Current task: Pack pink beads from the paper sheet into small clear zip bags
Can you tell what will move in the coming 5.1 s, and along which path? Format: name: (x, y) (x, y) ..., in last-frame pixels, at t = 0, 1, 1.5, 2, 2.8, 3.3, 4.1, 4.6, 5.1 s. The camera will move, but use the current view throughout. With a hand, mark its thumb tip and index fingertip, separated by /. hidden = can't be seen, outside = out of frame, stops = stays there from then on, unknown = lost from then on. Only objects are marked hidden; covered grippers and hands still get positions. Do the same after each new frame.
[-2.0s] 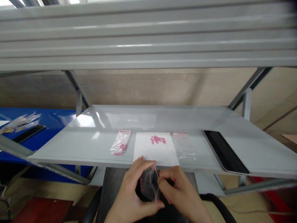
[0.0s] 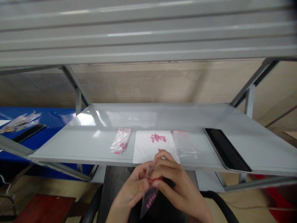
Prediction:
small clear zip bag: (149, 193) (142, 133) (143, 133) (145, 134) (146, 133) (146, 133) (147, 134) (144, 134) (145, 141)
left hand: (148, 183)/(159, 167) (147, 139)/(148, 130) (147, 139)/(149, 131) (148, 138)/(150, 131) (148, 138)/(152, 131) (148, 138)/(152, 131) (147, 137)/(153, 132) (144, 136)/(150, 128) (151, 141)/(147, 129)
right hand: (152, 179)/(153, 188) (152, 161)/(149, 163) (152, 162)/(149, 163) (152, 164)/(148, 164) (152, 164)/(148, 163) (153, 164)/(148, 163) (153, 164)/(149, 162) (153, 164)/(150, 163) (158, 155)/(157, 160)

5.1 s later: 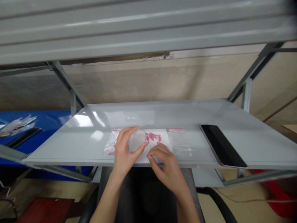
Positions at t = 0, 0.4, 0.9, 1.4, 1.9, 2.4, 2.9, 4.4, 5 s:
small clear zip bag: (137, 141) (148, 161) (149, 176) (151, 179) (156, 177) (181, 162) (182, 140) (177, 144) (177, 144)
small clear zip bag: (111, 143) (111, 143) (111, 143) (111, 143) (111, 143) (111, 143) (111, 143) (112, 143) (126, 166)
left hand: (143, 141)/(139, 129) (158, 163)/(144, 148) (145, 163)/(147, 168) (149, 167)/(151, 174) (150, 165)/(151, 172) (173, 143)/(172, 150) (175, 127)/(174, 126) (114, 157)/(119, 157) (118, 168)/(125, 170)
right hand: (150, 155)/(149, 160) (149, 164)/(151, 148) (153, 167)/(154, 174) (155, 168)/(155, 173) (158, 166)/(160, 170) (188, 145)/(189, 149) (187, 123)/(184, 125) (137, 150)/(126, 152) (148, 158)/(146, 160)

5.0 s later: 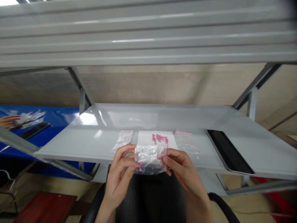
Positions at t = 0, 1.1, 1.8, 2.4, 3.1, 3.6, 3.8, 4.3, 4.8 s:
small clear zip bag: (151, 159) (151, 171) (150, 184) (149, 178) (155, 177) (152, 167) (150, 171) (147, 187) (151, 181)
left hand: (132, 164)/(139, 167) (136, 162)/(134, 158) (152, 177)/(153, 195) (141, 177)/(139, 189) (159, 190)/(156, 159) (156, 171)/(152, 153) (157, 171)/(155, 154) (151, 172)/(156, 162) (150, 187)/(164, 171)
right hand: (161, 156)/(158, 158) (149, 173)/(155, 175) (150, 185)/(153, 185) (156, 179)/(162, 186) (159, 171)/(169, 185) (153, 174)/(150, 168) (154, 169)/(149, 173) (157, 183)/(153, 183) (166, 171)/(161, 177)

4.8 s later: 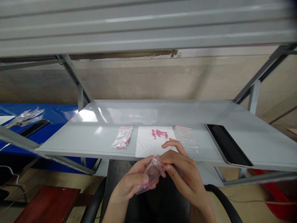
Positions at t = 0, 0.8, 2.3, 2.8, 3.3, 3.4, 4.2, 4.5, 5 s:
small clear zip bag: (149, 175) (151, 179) (160, 190) (144, 166) (131, 156) (131, 157) (133, 157) (134, 157) (132, 143)
left hand: (149, 181)/(163, 165) (148, 200)/(161, 178) (158, 196)/(165, 159) (137, 165)/(144, 145) (135, 166)/(129, 141) (136, 167)/(130, 142) (134, 164)/(130, 140) (136, 166)/(130, 141) (134, 144)/(135, 129)
right hand: (164, 165)/(160, 171) (163, 176)/(157, 182) (161, 182)/(161, 192) (177, 163)/(171, 165) (141, 167)/(138, 170) (140, 167)/(138, 172) (139, 170)/(144, 178) (139, 168)/(143, 176) (137, 171)/(138, 180)

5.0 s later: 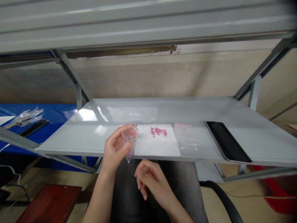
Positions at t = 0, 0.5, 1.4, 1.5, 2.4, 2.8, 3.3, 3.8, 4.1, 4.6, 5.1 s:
small clear zip bag: (129, 142) (142, 126) (144, 128) (145, 128) (161, 160) (156, 173) (174, 173) (181, 195) (172, 198) (182, 180) (190, 136)
left hand: (132, 142)/(133, 127) (145, 131)/(147, 123) (148, 133)/(150, 126) (148, 133)/(151, 126) (166, 164)/(162, 144) (149, 162)/(152, 158) (170, 160)/(169, 171) (172, 183)/(171, 191) (170, 189)/(169, 194) (180, 159)/(173, 169) (182, 118)/(180, 114)
right hand: (135, 169)/(136, 178) (120, 211)/(123, 207) (124, 221)/(124, 212) (123, 220)/(124, 212) (158, 160)/(160, 151) (155, 165)/(155, 171) (172, 162)/(173, 167) (177, 187)/(180, 189) (172, 190)/(175, 192) (196, 168)/(190, 171) (195, 118)/(190, 120)

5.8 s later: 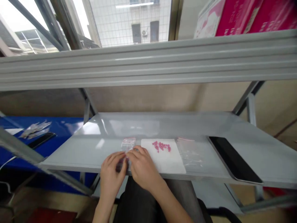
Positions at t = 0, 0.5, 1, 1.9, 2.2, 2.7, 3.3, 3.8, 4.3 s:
small clear zip bag: (126, 151) (149, 159) (157, 177) (172, 184) (172, 184) (182, 186) (163, 202) (164, 208) (168, 208)
left hand: (126, 158)/(127, 155) (140, 168)/(147, 167) (143, 170)/(140, 163) (157, 189)/(151, 162) (157, 188)/(152, 164) (148, 180)/(144, 163) (164, 197)/(162, 221) (156, 205)/(157, 215) (165, 213)/(158, 189)
right hand: (132, 162)/(123, 157) (159, 155)/(157, 162) (168, 180)/(170, 184) (186, 183)/(187, 189) (187, 183)/(188, 189) (191, 185)/(192, 190) (157, 209)/(164, 214) (166, 209)/(170, 216) (171, 206)/(179, 216)

